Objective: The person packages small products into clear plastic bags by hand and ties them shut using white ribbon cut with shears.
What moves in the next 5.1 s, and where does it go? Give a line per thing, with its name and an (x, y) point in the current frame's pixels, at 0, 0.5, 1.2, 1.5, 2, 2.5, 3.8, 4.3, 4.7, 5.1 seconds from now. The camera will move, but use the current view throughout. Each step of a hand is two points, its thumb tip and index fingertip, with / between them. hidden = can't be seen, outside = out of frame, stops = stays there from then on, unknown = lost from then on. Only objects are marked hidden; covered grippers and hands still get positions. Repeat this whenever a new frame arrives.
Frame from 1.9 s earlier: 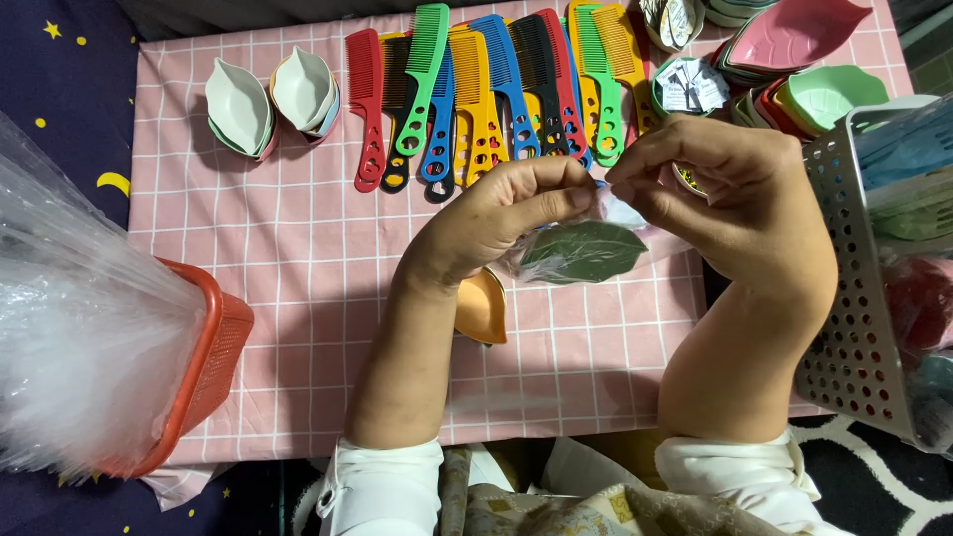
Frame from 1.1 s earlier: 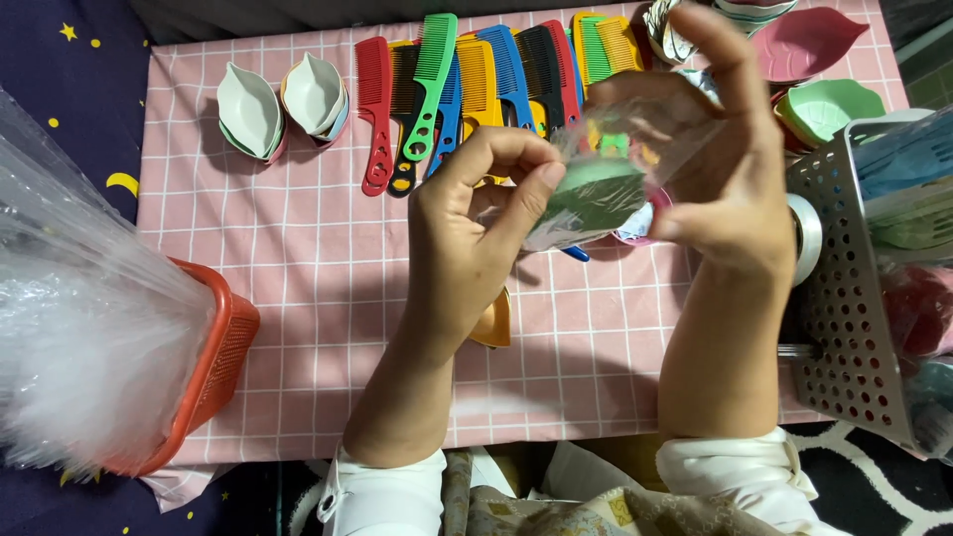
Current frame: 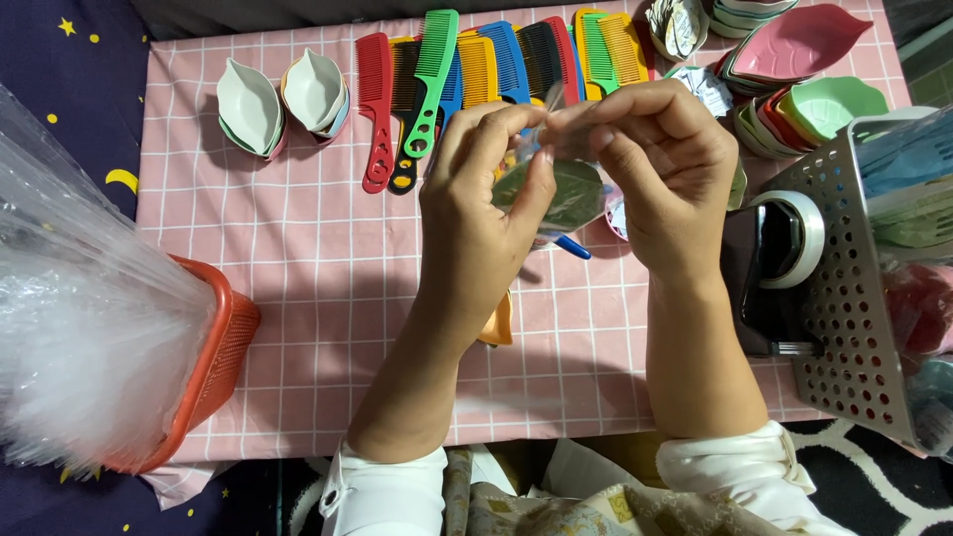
left hand: (534, 152)/(541, 119) (540, 155)/(539, 132) (519, 142)/(515, 147) (522, 139)/(517, 147) (517, 142)/(525, 137) (530, 149)/(531, 146) (549, 159)/(542, 150) (531, 150)/(531, 152) (517, 141)/(520, 145) (540, 161)/(544, 146)
right hand: (593, 125)/(593, 117) (586, 140)/(589, 125) (541, 153)/(545, 141) (544, 151)/(535, 133) (543, 152)/(536, 133) (558, 139)/(561, 80) (602, 135)/(545, 138) (578, 144)/(573, 101) (562, 151)/(538, 159) (599, 134)/(566, 151)

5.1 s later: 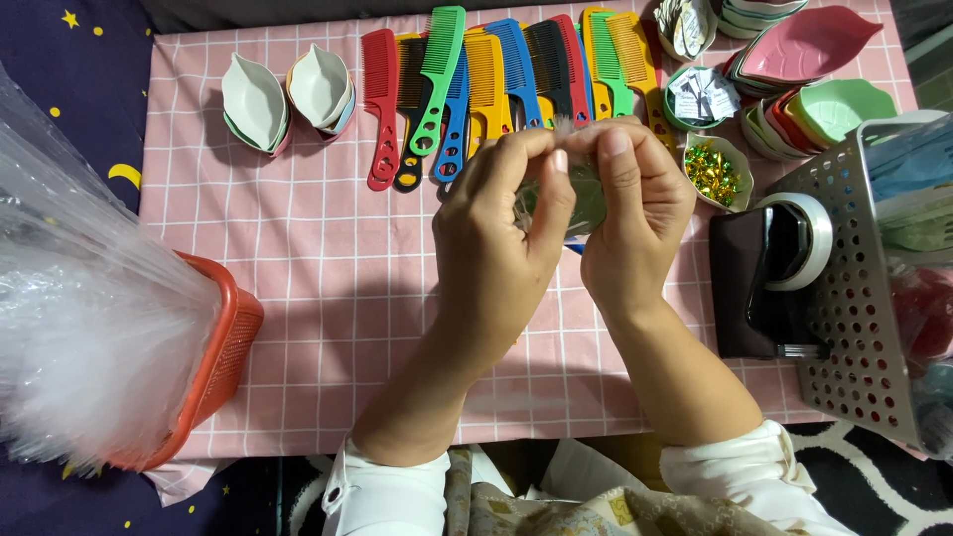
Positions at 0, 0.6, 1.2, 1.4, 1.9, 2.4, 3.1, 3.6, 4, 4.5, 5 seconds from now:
green leaf dish in clear plastic bag: (573, 201) (563, 204) (545, 215) (559, 211) (544, 233) (551, 239) (557, 248) (561, 252) (559, 256) (555, 242) (558, 246)
left hand: (554, 162)/(558, 147) (556, 169)/(549, 165) (537, 148)/(536, 158) (555, 158)/(552, 152) (544, 173)/(548, 152) (549, 180)/(558, 172) (568, 181)/(562, 161) (569, 187)/(569, 182) (579, 180)/(578, 172) (560, 159)/(566, 153) (576, 179)/(581, 161)
right hand: (613, 136)/(578, 152) (612, 153)/(570, 156) (575, 161)/(559, 166) (596, 157)/(576, 153) (578, 166)/(555, 164) (604, 157)/(587, 127) (579, 173)/(586, 171) (594, 170)/(590, 171) (594, 173)/(608, 181) (580, 171)/(582, 160) (603, 171)/(627, 160)

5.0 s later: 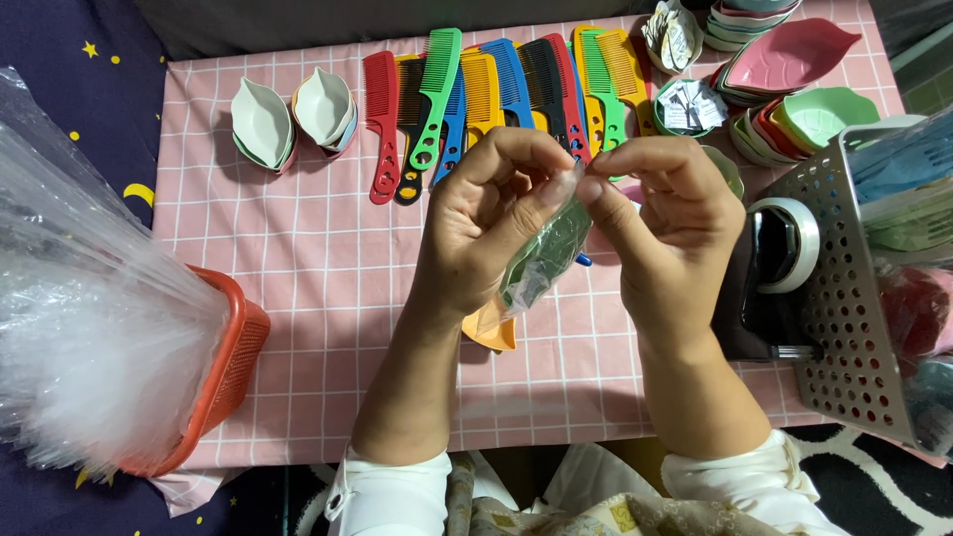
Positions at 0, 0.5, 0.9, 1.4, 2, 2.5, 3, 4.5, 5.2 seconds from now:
green leaf dish in clear plastic bag: (545, 250) (549, 237) (559, 235) (548, 238) (538, 232) (516, 179) (528, 209) (497, 224) (450, 270)
blue-handled shears: (582, 259) (582, 259) (582, 259) (582, 259) (582, 259) (582, 259) (582, 259) (582, 259) (536, 214)
left hand: (558, 187)/(562, 170) (561, 174)/(564, 146) (543, 158)/(571, 160) (517, 143)/(535, 151) (501, 129)/(522, 129) (462, 144)/(479, 134) (459, 124)/(477, 138) (426, 128)/(451, 136) (508, 233)/(512, 220)
right hand: (586, 179)/(608, 168) (582, 179)/(574, 167) (611, 184)/(623, 127) (535, 196)/(543, 146) (528, 192)/(550, 218) (574, 170)/(565, 152) (525, 202)/(534, 218) (600, 156)/(549, 169) (534, 261)/(554, 182)

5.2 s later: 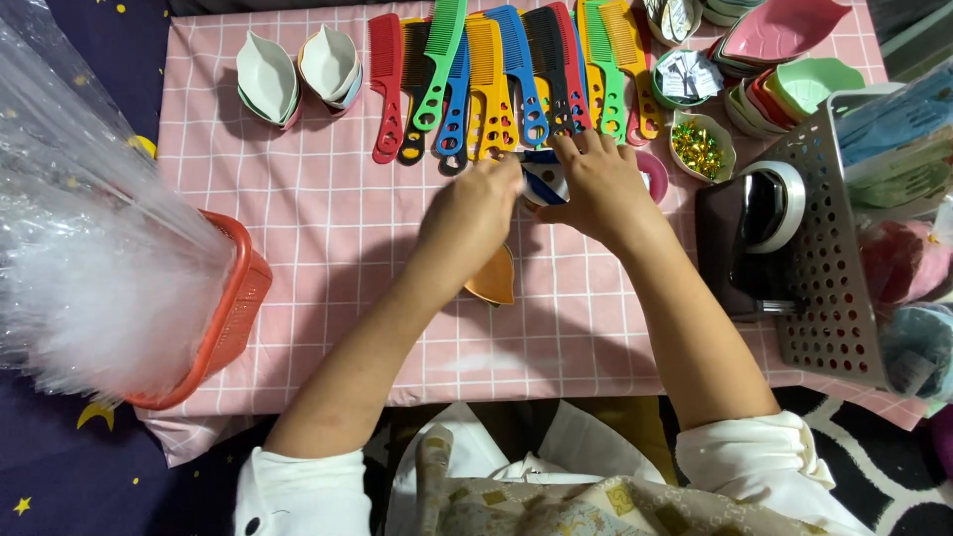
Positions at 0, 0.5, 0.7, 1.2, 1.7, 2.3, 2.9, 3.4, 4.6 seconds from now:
green leaf dish in clear plastic bag: (453, 222) (435, 245) (435, 245) (435, 243) (440, 250) (437, 253) (437, 259) (438, 249) (449, 251)
blue-handled shears: (538, 173) (532, 171) (550, 165) (546, 234) (539, 235) (536, 233) (532, 233) stops
left hand: (511, 187)/(515, 175) (510, 205)/(512, 202) (495, 197)/(491, 193) (488, 199)/(489, 208) (489, 203)/(491, 211) (484, 198)/(485, 206) (487, 212)/(494, 222) (494, 200)/(503, 207) (502, 200)/(509, 208)
right hand: (534, 222)/(556, 144) (535, 218)/(559, 148) (543, 212)/(575, 152) (551, 239)/(539, 253) (534, 239)/(530, 256) (531, 243)/(534, 258) (529, 256)/(530, 252) (525, 248)/(533, 263) (526, 253)/(528, 266)

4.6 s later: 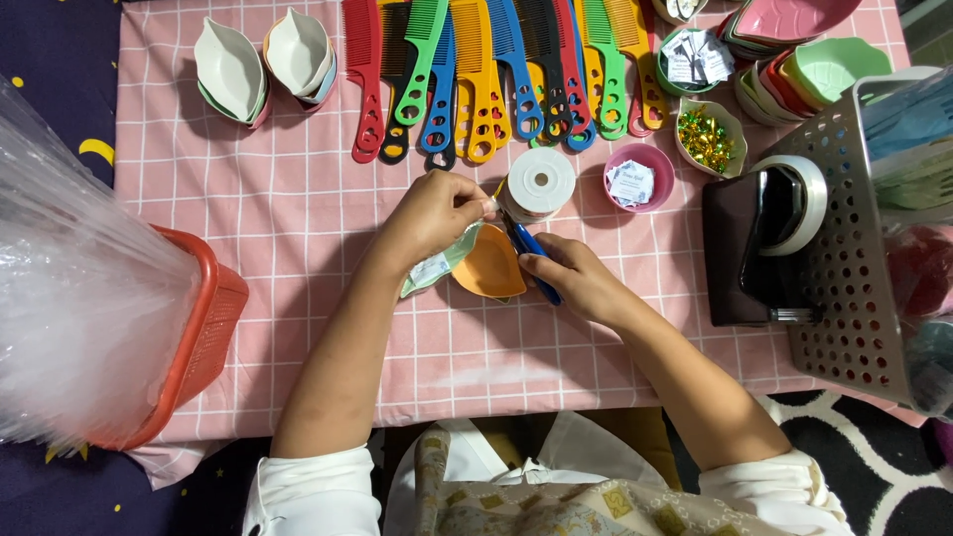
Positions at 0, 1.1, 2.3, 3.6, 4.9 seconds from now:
green leaf dish in clear plastic bag: (436, 262) (432, 264) (433, 265) (428, 265) (470, 269)
blue-handled shears: (526, 247) (524, 251) (530, 252) (539, 241) (526, 193)
right hand: (520, 263)/(522, 275) (516, 265)/(515, 281) (529, 265)/(529, 282) (534, 255)/(536, 270) (531, 171)/(528, 151)

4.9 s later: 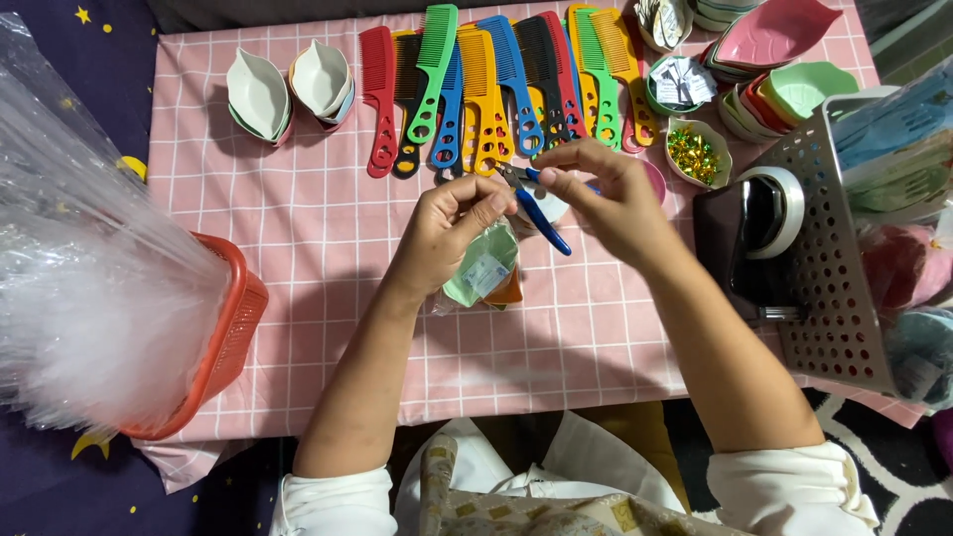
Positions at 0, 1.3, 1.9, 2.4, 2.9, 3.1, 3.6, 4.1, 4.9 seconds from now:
green leaf dish in clear plastic bag: (481, 264) (538, 176) (545, 151) (558, 148) (549, 152) (548, 154) (562, 149) (568, 149) (585, 138)
blue-handled shears: (532, 195) (563, 199) stops
gold twist tie: hidden (586, 126) (565, 95) (560, 97) (553, 99) (552, 99) (565, 97) (575, 98) (592, 100)
left hand: (510, 191)/(520, 205) (579, 129)/(588, 149) (539, 86)/(556, 88) (541, 84)/(561, 89) (546, 81)/(556, 80) (542, 81)/(552, 71) (551, 84)/(558, 65) (556, 82)/(563, 70) (578, 83)/(593, 80)
right hand: (536, 178)/(532, 161) (605, 110)/(591, 122) (565, 139)/(560, 139) (573, 99)/(570, 105) (566, 99)/(568, 106) (569, 98)/(571, 109) (575, 95)/(576, 111) (581, 93)/(588, 118) (607, 86)/(596, 96)

